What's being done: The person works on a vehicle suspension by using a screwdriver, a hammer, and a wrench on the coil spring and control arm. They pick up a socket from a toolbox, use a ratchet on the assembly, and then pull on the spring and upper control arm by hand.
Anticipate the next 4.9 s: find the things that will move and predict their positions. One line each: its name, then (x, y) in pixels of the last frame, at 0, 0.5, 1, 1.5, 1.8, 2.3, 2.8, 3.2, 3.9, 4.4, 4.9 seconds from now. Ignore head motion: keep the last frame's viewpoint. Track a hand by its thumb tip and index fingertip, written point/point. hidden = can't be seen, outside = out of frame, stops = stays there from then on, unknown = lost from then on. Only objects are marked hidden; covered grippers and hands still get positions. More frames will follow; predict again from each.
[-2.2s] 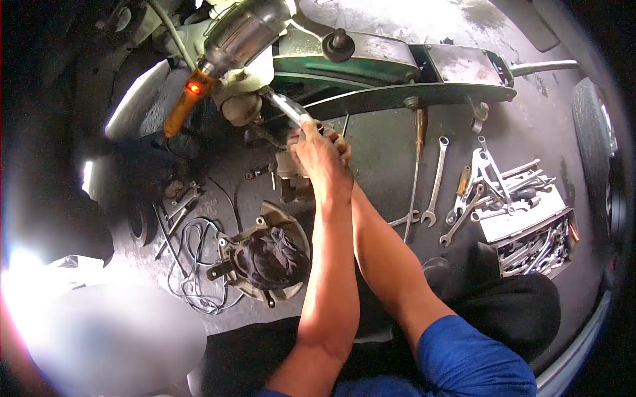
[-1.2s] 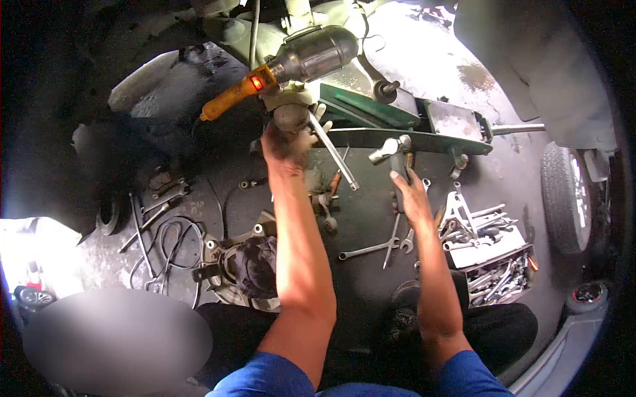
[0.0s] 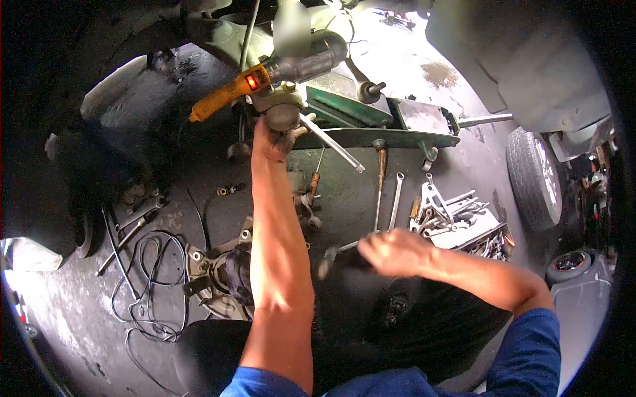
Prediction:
chrome socket wrench bar: (330, 142) (331, 141) (330, 142) (331, 140) (331, 141) (327, 139) (330, 144) (321, 154) (314, 145) (303, 149) (307, 142)
black-handled ball-peen hammer: (343, 258) (335, 276) (350, 234) (334, 260) (340, 273) (362, 181) (360, 242) (360, 253) stops
left hand: (269, 103)/(285, 94) (273, 102)/(284, 94) (272, 103)/(283, 93) (274, 98)/(284, 89) (277, 99)/(285, 87) (270, 102)/(279, 91) (277, 107)/(285, 95) (281, 108)/(287, 103) (278, 111)/(286, 105) (269, 125)/(278, 119) (269, 120)/(275, 110)
right hand: (370, 254)/(372, 246) (360, 272)/(358, 262) (371, 240)/(382, 229) (361, 256)/(366, 253) (359, 260)/(370, 248) (362, 224)/(375, 210) (366, 250)/(373, 235) (339, 153)/(326, 159) (319, 157)/(324, 161) (318, 164)/(323, 160) (316, 149)/(325, 154)

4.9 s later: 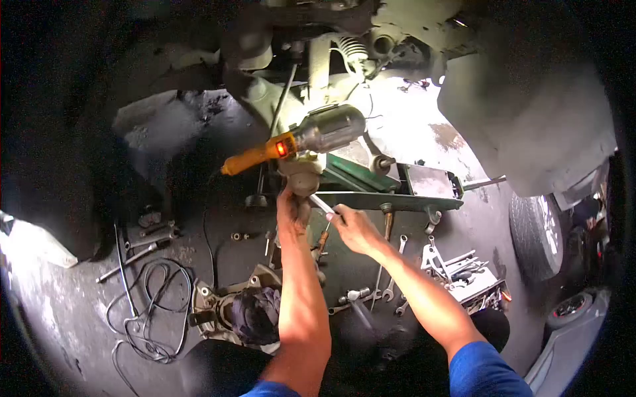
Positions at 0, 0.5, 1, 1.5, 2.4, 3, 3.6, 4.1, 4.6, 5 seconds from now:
chrome socket wrench bar: (322, 205) (329, 207) (320, 210) (330, 200) (325, 205) (329, 203) (335, 190) (330, 198) (333, 188) (330, 201)
left hand: (290, 180)/(295, 171) (292, 177)/(299, 168) (291, 176)/(292, 166) (288, 172)/(290, 166) (276, 160)/(296, 161) (281, 161)/(292, 169) stops
right hand: (330, 214)/(337, 218) (334, 217)/(342, 219) (324, 222)/(330, 221) (336, 207)/(341, 206) (332, 217)/(340, 216) (340, 212)/(347, 209) (351, 200)/(361, 199) (336, 209)/(346, 201) (345, 195)/(350, 192) (337, 210)/(344, 207)

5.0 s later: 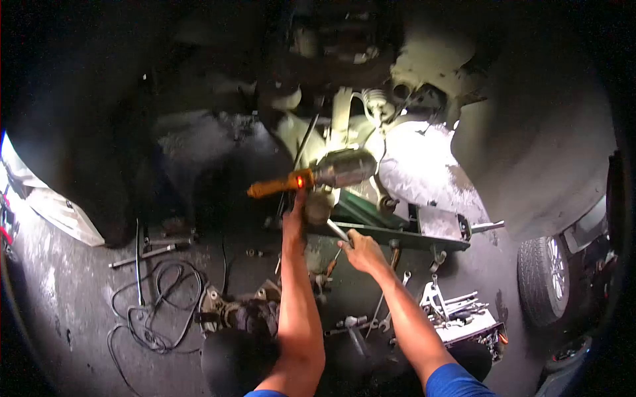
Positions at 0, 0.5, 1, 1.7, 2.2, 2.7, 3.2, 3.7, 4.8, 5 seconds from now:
chrome socket wrench bar: (338, 231) (343, 222) (352, 225) (355, 228) (354, 224) (349, 222) (351, 221) (356, 228) (345, 220) (351, 223)
black-handled ball-peen hammer: (355, 333) hidden hidden (351, 325) (321, 239) (313, 232) (322, 227) (335, 245) (374, 239) (356, 290)
left hand: (300, 191)/(311, 198) (295, 194)/(305, 196) (339, 219)/(338, 209) (349, 216)/(343, 209) (352, 214)/(351, 211) (351, 213)/(350, 210) (352, 214)/(351, 211) (337, 221)/(341, 211) (295, 192)/(313, 188) (294, 193)/(311, 188)
right hand: (343, 240)/(351, 238) (353, 227)/(355, 223) (351, 227)/(358, 224) (365, 336)/(376, 334) (320, 253)/(338, 244) (316, 245)/(333, 237) (346, 220)/(357, 219) (345, 256)/(354, 245) (374, 254)/(392, 246) (371, 300)/(379, 288)

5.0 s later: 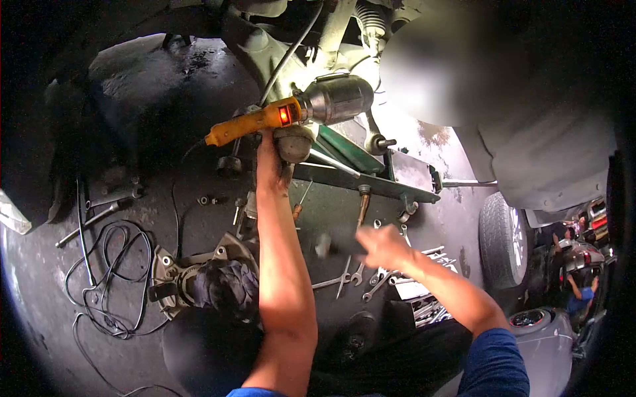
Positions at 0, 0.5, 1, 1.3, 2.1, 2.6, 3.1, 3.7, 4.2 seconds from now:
chrome socket wrench bar: (333, 164) (333, 163) (334, 160) (333, 160) (329, 168) (322, 170) (347, 222) (416, 254) (412, 243)
black-handled ball-peen hammer: (340, 245) (330, 298) (342, 309) (349, 245) (386, 259) (391, 259) (397, 261) stops
left hand: (263, 124)/(283, 118) (260, 123)/(282, 115) (264, 123)/(282, 114) (259, 121)/(281, 113) (273, 131)/(282, 119) (266, 135)/(273, 123) (329, 194)/(335, 196) (322, 287)/(319, 280) (299, 268)/(291, 259)
right hand: (356, 257)/(366, 243) (357, 284)/(357, 279) (370, 285)/(377, 274) (371, 256)/(385, 241) (401, 263)/(403, 259) (393, 258)/(396, 250) (372, 237)/(373, 227) (409, 241)/(416, 240) (339, 270)/(337, 260)

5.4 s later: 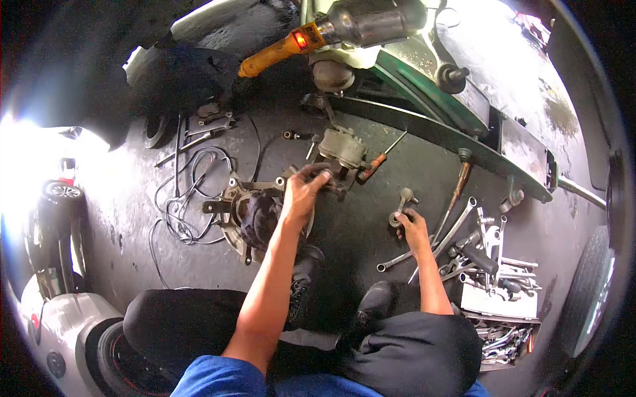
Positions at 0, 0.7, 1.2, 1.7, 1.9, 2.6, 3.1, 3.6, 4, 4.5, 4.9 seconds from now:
work lamp with orange handle: (324, 33) (324, 33) (324, 33) (324, 33) (324, 33) (324, 33) (326, 28) (328, 10) hidden hidden hidden
metal stabilizer link: (400, 206) (400, 206) (396, 205) (391, 220) (401, 223) (412, 194) (432, 161) (437, 162) (435, 169) stops
small metal ring bushing: (320, 174) (268, 144) (261, 143) (125, 180) (88, 169) hidden hidden hidden hidden hidden hidden
left hand: (328, 173)/(329, 168) (274, 135)/(276, 142) (268, 146)/(256, 146) (130, 178)/(132, 169) (93, 162)/(93, 164) (104, 161)/(87, 164) (280, 54)/(287, 21) (281, 41)/outside unknown
right hand: (398, 213)/(397, 217) (397, 214)/(396, 216) (396, 214)/(395, 216) (398, 219)/(398, 223) (418, 222)/(418, 224) (425, 211)/(430, 204) (437, 193)/(438, 180) (437, 192)/(434, 177) (455, 207)/(456, 202) unknown

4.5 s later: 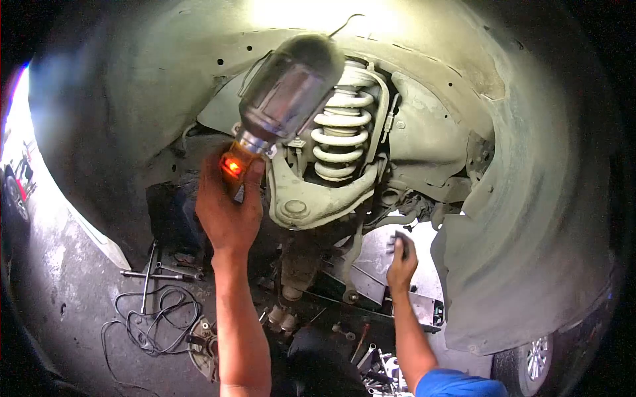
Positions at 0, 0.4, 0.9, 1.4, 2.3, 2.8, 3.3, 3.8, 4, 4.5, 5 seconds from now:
work lamp with orange handle: (260, 127) (229, 144) (229, 140) (241, 141) (245, 142) (251, 144) (249, 142) (243, 143) (237, 146) stops
round metal cap washer: hidden hidden hidden hidden (349, 59) (348, 52) (342, 52) (338, 44) (340, 38) (305, 190) (305, 190)
left hand: (257, 164)/(231, 148) (229, 175)/(208, 167) (227, 172)/(210, 166) (236, 170)/(220, 163) (240, 171)/(226, 163) (245, 175)/(232, 165) (244, 172)/(230, 162) (238, 173)/(225, 164) (232, 172)/(220, 166) stops
right hand: (400, 239)/(396, 234) (387, 84)/(389, 75) (348, 60)/(349, 57) (348, 55)/(358, 57) (344, 57)/(363, 62) (344, 50)/(360, 54) (349, 54)/(356, 52) (350, 51)/(356, 45) (357, 51)/(364, 40) (341, 162)/(338, 151) (316, 83)/(315, 54)

